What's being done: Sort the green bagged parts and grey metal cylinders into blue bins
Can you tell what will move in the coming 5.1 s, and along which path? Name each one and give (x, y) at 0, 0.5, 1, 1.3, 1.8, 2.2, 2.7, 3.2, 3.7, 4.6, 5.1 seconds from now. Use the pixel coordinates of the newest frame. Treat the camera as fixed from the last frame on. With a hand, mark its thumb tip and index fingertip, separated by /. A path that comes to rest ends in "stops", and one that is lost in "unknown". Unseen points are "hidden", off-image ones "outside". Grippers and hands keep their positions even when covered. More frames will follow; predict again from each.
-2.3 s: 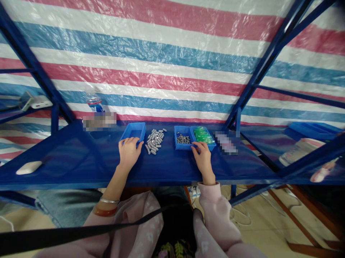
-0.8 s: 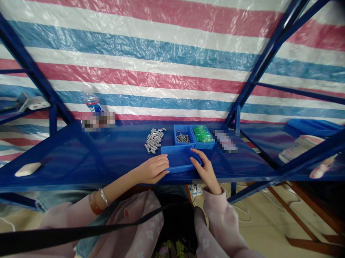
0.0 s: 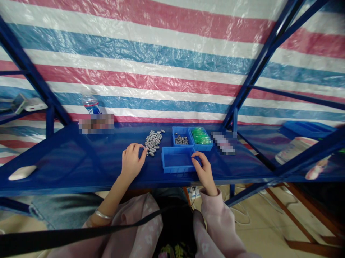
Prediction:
grey metal cylinder: hidden (145, 149) (144, 157) (153, 147) hidden hidden hidden (168, 163) (168, 163) hidden hidden
left hand: (146, 150)/(144, 147) (149, 156)/(148, 151) (145, 159)/(145, 154) (156, 150)/(155, 143) (170, 163)/(171, 164) (174, 164)/(167, 166) (176, 163)/(174, 165) (146, 142)/(145, 139) (149, 148)/(150, 143) (169, 164)/(173, 167) (181, 164)/(180, 169)
right hand: (194, 159)/(192, 158) (194, 158)/(193, 158) (195, 158)/(193, 158) (195, 158)/(193, 158) (195, 157)/(193, 157) (195, 157)/(192, 157) (195, 157)/(192, 158) (196, 157)/(194, 162) stops

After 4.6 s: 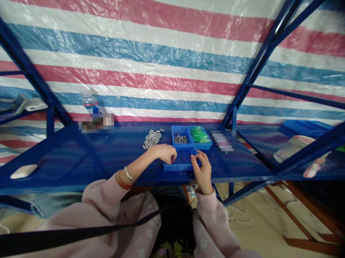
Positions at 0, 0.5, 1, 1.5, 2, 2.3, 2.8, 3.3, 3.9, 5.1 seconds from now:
grey metal cylinder: hidden hidden hidden hidden (147, 153) (147, 153) (147, 152) (155, 142) hidden hidden
left hand: (168, 163)/(172, 165) (180, 162)/(179, 167) (163, 142)/(165, 140) (151, 150)/(146, 147) (148, 155)/(145, 153) (148, 155)/(146, 153) (148, 154)/(151, 152) (160, 144)/(160, 142) (183, 163)/(187, 164) (188, 169)/(177, 171)

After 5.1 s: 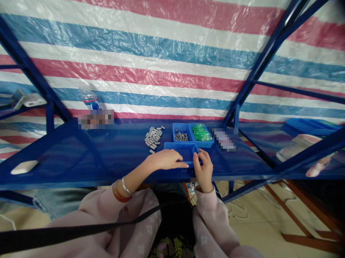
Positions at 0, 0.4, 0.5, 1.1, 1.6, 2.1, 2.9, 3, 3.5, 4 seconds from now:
grey metal cylinder: (152, 152) (152, 152) (152, 152) (153, 151) (172, 147) hidden hidden hidden hidden hidden
left hand: (189, 167)/(178, 168) (168, 144)/(169, 143) (159, 141)/(160, 140) (154, 153)/(150, 152) (174, 152)/(176, 147) (183, 160)/(186, 163) (160, 137)/(162, 131) (157, 140)/(157, 133) (156, 147)/(155, 139) (147, 150)/(148, 144)
right hand: (196, 154)/(194, 161) (195, 154)/(195, 161) (195, 154)/(195, 161) (186, 161)/(195, 167) (188, 157)/(195, 165) stops

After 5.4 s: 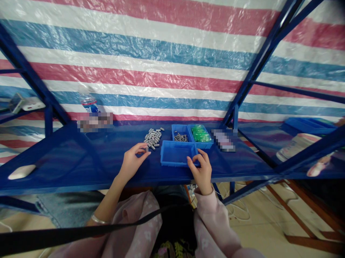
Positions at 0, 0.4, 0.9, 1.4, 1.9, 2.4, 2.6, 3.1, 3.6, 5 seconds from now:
grey metal cylinder: (147, 149) (182, 154) (183, 158) hidden hidden hidden hidden hidden hidden hidden
grey metal cylinder: hidden hidden hidden hidden hidden hidden hidden hidden (146, 148) (146, 139)
left hand: (150, 152)/(148, 145) (180, 159)/(187, 156) (183, 162)/(190, 163) (188, 162)/(188, 163) (183, 162)/(184, 166) (186, 161)/(191, 162) (177, 145)/(182, 139) (152, 149)/(154, 143) (146, 149)/(149, 147) (147, 141)/(149, 137)

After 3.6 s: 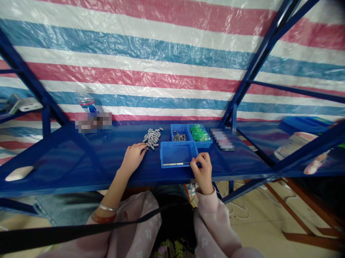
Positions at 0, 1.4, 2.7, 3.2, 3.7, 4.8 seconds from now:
grey metal cylinder: (146, 148) (145, 139) hidden (166, 161) stops
left hand: (145, 149)/(148, 146) (146, 141)/(148, 137) (173, 160)/(169, 163) (155, 144)/(156, 136) (149, 151)/(150, 146) (146, 144)/(147, 145)

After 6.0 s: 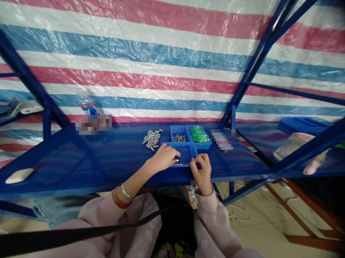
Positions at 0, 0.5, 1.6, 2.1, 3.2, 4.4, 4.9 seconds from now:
grey metal cylinder: hidden hidden hidden hidden (140, 153) (159, 142) (181, 159)
left hand: (176, 159)/(179, 160) (177, 160)/(176, 166) (156, 148)/(157, 139) (155, 153)/(161, 151) (143, 153)/(138, 153) (161, 143)/(162, 143) (183, 160)/(183, 162)

